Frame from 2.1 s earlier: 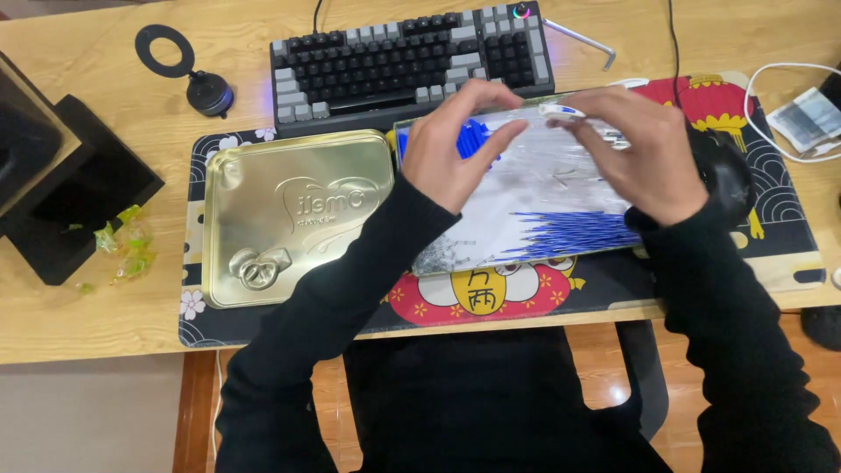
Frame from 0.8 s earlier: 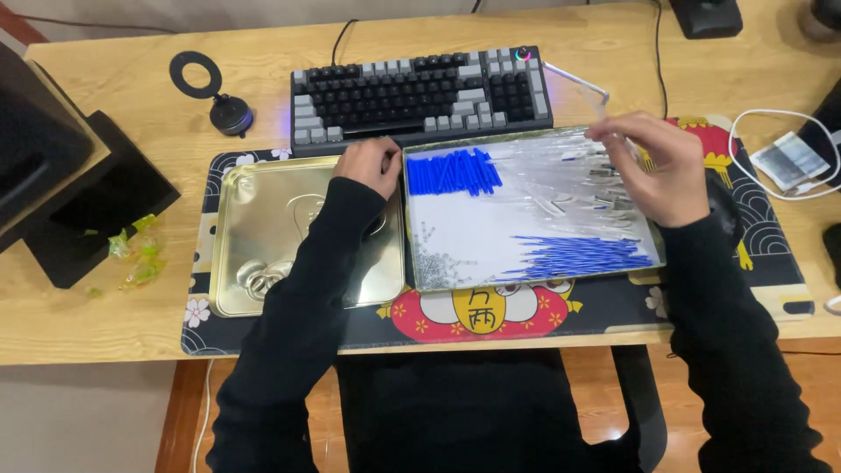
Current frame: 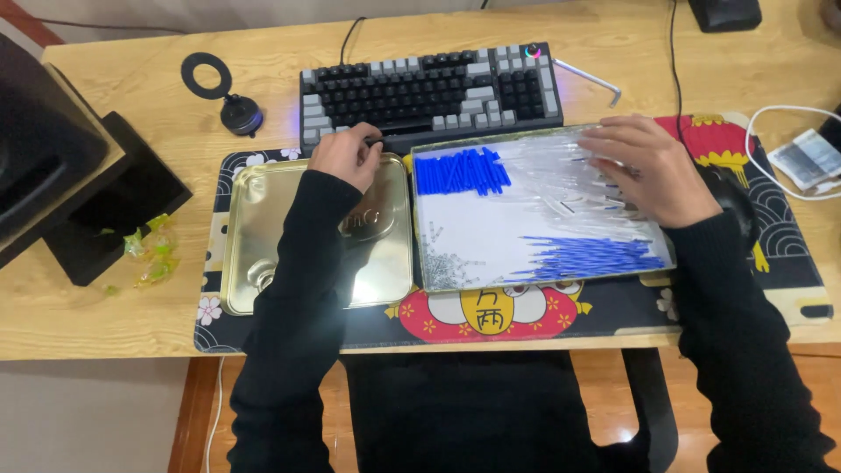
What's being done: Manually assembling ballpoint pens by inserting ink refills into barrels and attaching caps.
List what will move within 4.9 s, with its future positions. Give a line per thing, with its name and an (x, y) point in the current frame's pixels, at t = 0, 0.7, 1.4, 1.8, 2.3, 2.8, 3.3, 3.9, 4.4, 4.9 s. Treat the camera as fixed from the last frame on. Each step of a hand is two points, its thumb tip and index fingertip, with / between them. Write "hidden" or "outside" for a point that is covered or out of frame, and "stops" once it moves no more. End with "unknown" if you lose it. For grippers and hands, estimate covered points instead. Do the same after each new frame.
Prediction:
clear pen barrel with white clip: hidden hidden (579, 136) (492, 153) (423, 110) (444, 122) (468, 146) (471, 154) (468, 150) (475, 158)
left hand: (379, 144)/(379, 138) (364, 127)/(367, 123) (387, 118)/(399, 115) (487, 169)/(489, 149) (412, 123)/(410, 115) (429, 132)/(427, 125) (446, 149)/(439, 143) (459, 163)/(450, 151) (460, 162)/(459, 153) (463, 169)/(453, 155)
right hand: (595, 167)/(582, 141) (592, 163)/(587, 149) (579, 150)/(578, 134) (494, 172)/(492, 156) (476, 263)/(476, 252) (501, 206)/(499, 194) (516, 146)/(516, 136) (500, 173)/(497, 140) (498, 178)/(491, 151) (498, 176)/(492, 146)

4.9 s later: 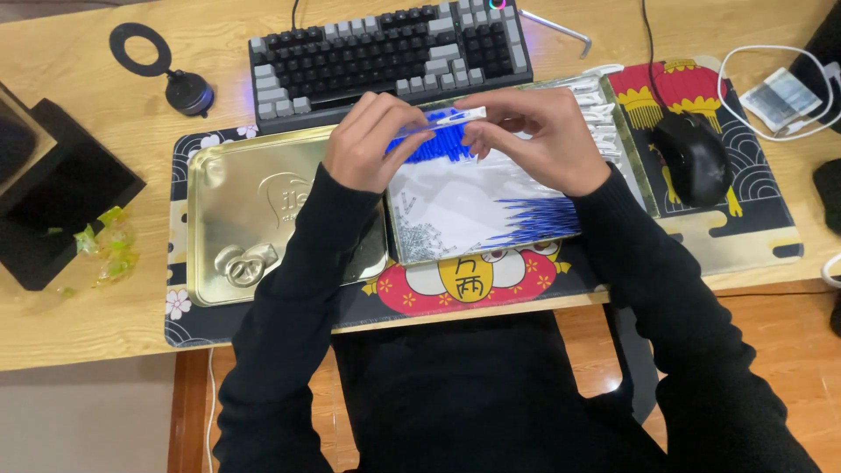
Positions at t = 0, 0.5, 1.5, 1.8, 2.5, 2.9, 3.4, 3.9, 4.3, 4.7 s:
clear pen barrel with white clip: (443, 121) (446, 120) (415, 78) (411, 73) (430, 93) (446, 110) (450, 123) (422, 82) (410, 85) (414, 87)
thin blue ink refill: hidden hidden hidden hidden (525, 158) (550, 102) (518, 120) (430, 71) hidden hidden
left hand: (433, 134)/(421, 120) (431, 129)/(417, 117) (399, 103)/(395, 92) (398, 104)/(395, 98) (406, 111)/(406, 101) (419, 123)/(421, 112) (424, 128)/(427, 116) (414, 119)/(412, 106) stops
right hand: (468, 138)/(460, 106) (469, 133)/(459, 103) (474, 134)/(472, 115) (500, 201)/(495, 189) (518, 159)/(511, 150) (522, 102)/(523, 105) (501, 119)/(498, 85) (527, 74)/(513, 85) (469, 151)/(476, 138) (475, 138)/(482, 132)

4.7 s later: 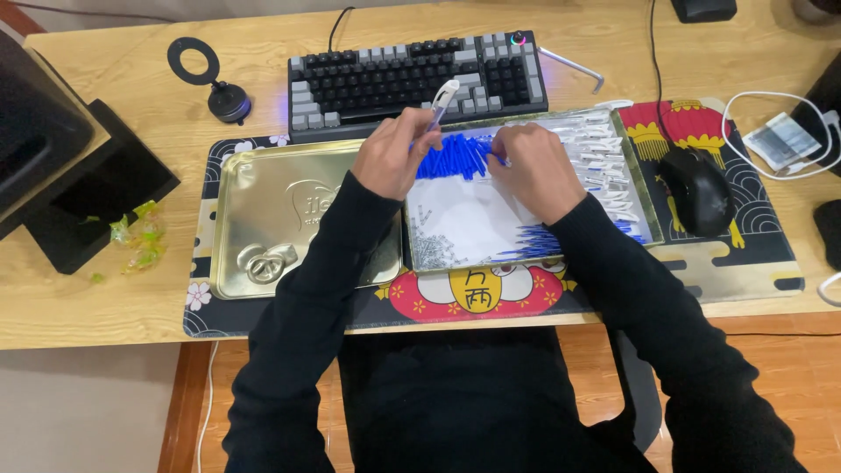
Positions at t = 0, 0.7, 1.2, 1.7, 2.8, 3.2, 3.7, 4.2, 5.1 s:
clear pen barrel with white clip: (439, 106) (455, 123) (457, 126) (453, 124) (457, 149) (469, 151) (465, 151) (464, 157) (371, 125)
blue plastic pen plunger: hidden (517, 98) (520, 110) (522, 107) (489, 146) (501, 144) (498, 145) (446, 125) (369, 96)
left hand: (437, 134)/(433, 125) (444, 140)/(441, 131) (442, 138)/(437, 129) (441, 137)/(432, 128) (450, 152)/(454, 142) (454, 157)/(460, 146) (451, 157)/(455, 148) (456, 160)/(458, 154) (380, 145)/(366, 179)
right hand: (491, 157)/(498, 152) (527, 97)/(525, 85) (524, 107)/(520, 99) (524, 105)/(523, 98) (488, 143)/(466, 140) (467, 168)/(454, 139) (493, 146)/(452, 146) (483, 150)/(451, 152) (511, 121)/(501, 110)

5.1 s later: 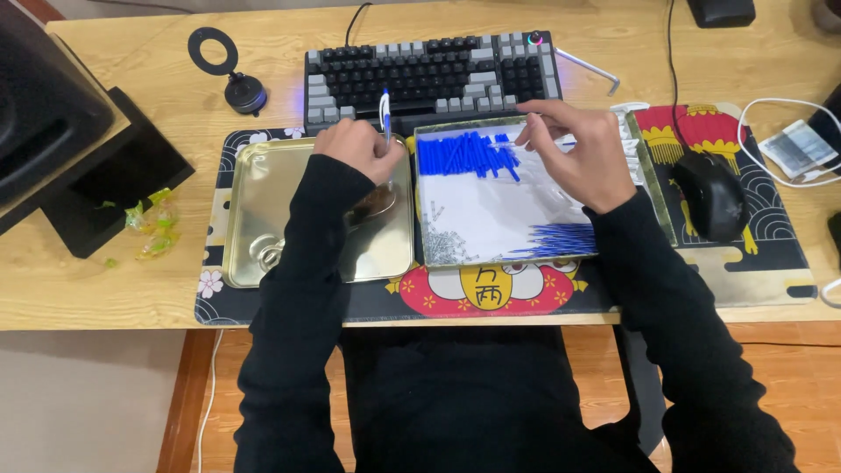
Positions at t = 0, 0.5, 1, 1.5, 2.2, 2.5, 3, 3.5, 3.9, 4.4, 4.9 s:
clear pen barrel with white clip: (386, 121) (390, 161) (392, 157) (394, 153) hidden hidden hidden hidden hidden hidden hidden
blue plastic pen plunger: (385, 92) (388, 140) hidden hidden hidden hidden hidden hidden hidden hidden hidden
clear pen barrel with white clip: hidden hidden hidden hidden (477, 117) (478, 122) (475, 118) (478, 120) (475, 122) (475, 126) (478, 142)
left hand: (395, 142)/(380, 175) (409, 177)/(389, 202) (403, 158)/(389, 184) (477, 181)/(491, 159) (423, 125)/(440, 119) (426, 126)/(443, 120) (423, 125)/(438, 117) (424, 128)/(441, 120) (423, 127)/(439, 120) (424, 130)/(441, 123) (432, 140)/(449, 136)
right hand: (528, 120)/(518, 109) (542, 153)/(541, 149) (548, 166)/(546, 157) (483, 183)/(474, 175) (461, 246)/(455, 231) (461, 241)/(456, 241) (513, 142)/(513, 132) (531, 118)/(530, 104) (530, 121)/(528, 105) (525, 135)/(520, 115) (521, 152)/(516, 121)

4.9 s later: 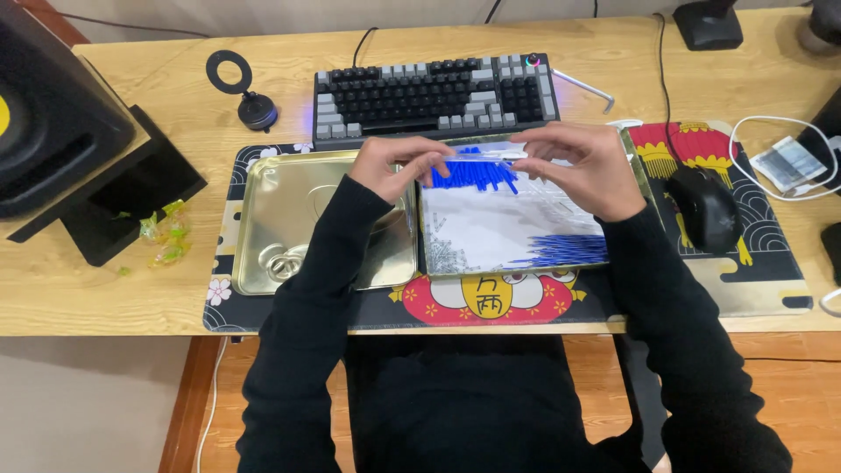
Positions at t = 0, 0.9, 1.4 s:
clear pen barrel with white clip: (478, 155) (431, 99) (425, 94)
left hand: (435, 154)/(451, 150) (429, 142)/(439, 128) (427, 140)/(433, 126)
right hand: (519, 165)/(515, 136) (530, 262)/(535, 259) (542, 266)/(543, 264)

